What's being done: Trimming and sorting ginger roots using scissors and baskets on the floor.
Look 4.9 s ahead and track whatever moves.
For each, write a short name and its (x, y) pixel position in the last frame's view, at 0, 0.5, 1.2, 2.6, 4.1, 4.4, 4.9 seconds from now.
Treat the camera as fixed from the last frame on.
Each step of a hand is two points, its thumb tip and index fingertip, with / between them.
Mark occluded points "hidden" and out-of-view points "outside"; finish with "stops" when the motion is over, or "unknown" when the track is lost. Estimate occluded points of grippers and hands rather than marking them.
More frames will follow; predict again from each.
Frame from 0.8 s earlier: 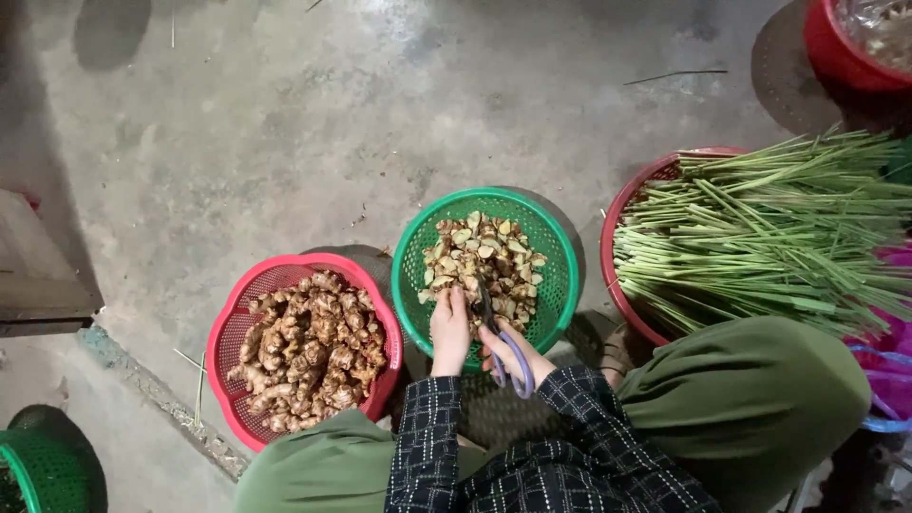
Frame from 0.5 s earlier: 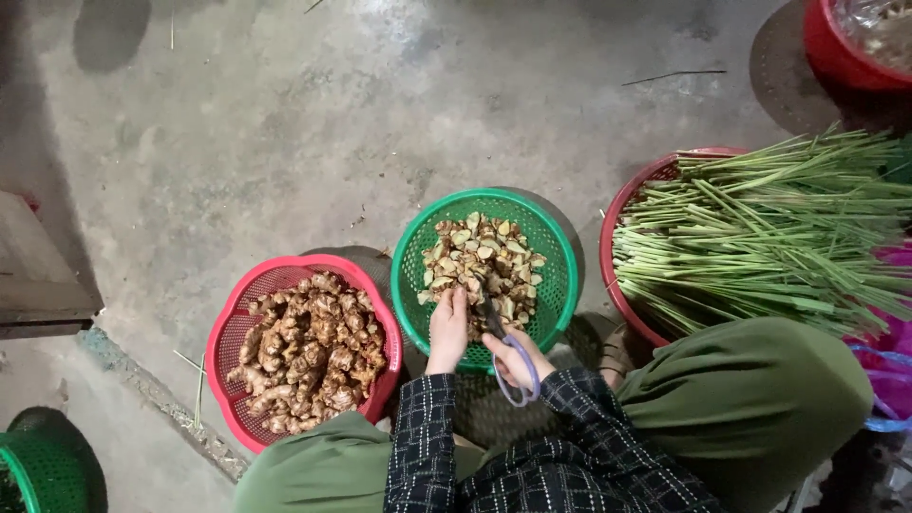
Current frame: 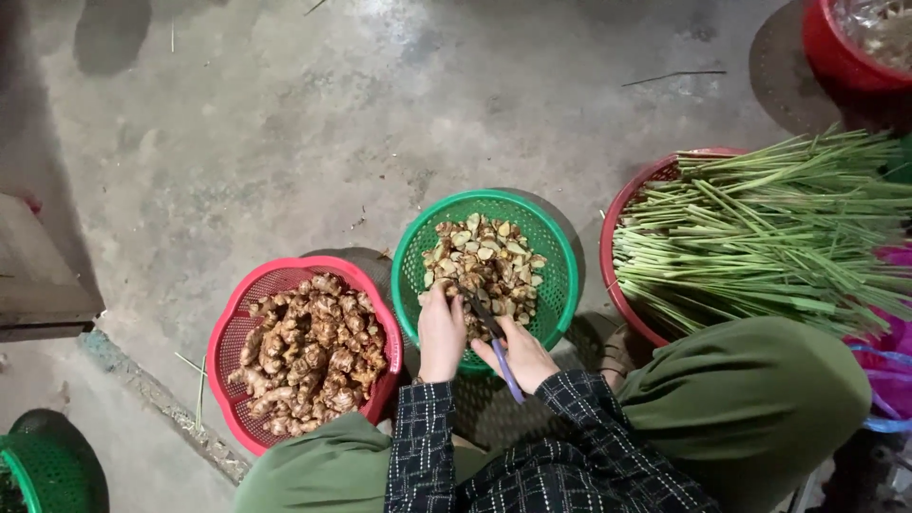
large knobby ginger root: hidden hidden hidden (312, 379) (450, 305) (442, 309) (450, 310)
left hand: (457, 300)/(450, 287) (458, 301)/(450, 297) (472, 295)/(467, 298) (346, 365)/(320, 378) (418, 292)/(422, 304) (405, 292)/(412, 306) (416, 295)/(421, 305)
right hand: (471, 343)/(490, 329) (480, 348)/(493, 352) (474, 336)/(485, 332) (474, 334)/(485, 339) (481, 348)/(483, 350) (478, 355)/(484, 363) (469, 349)/(485, 341)

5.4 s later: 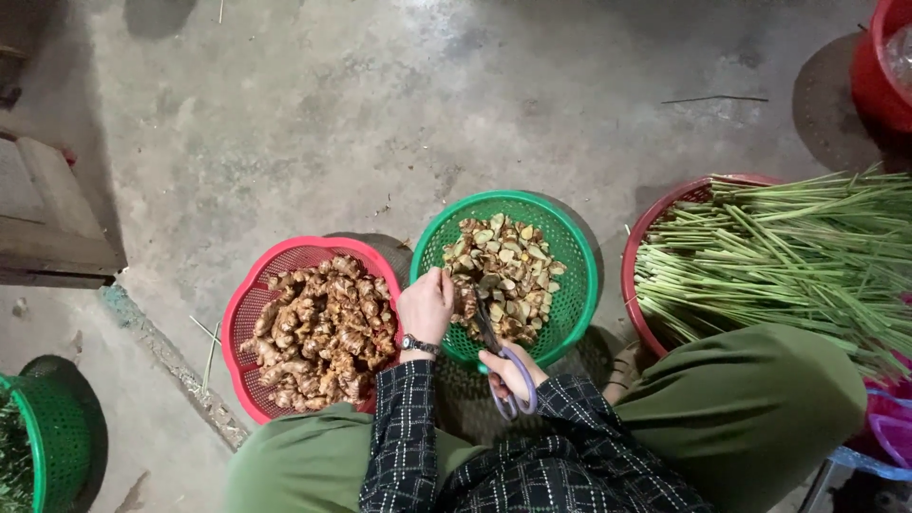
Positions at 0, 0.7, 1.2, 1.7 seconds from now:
purple-handled scissors: (496, 351) (498, 353) (485, 341) (501, 327)
left hand: (445, 273)/(440, 291) (451, 280)/(445, 290) (439, 276)/(433, 284) (476, 302)/(466, 305)
right hand: (481, 352)/(481, 353) (483, 351)/(487, 357) (470, 335)/(483, 331) (481, 307)/(497, 321)

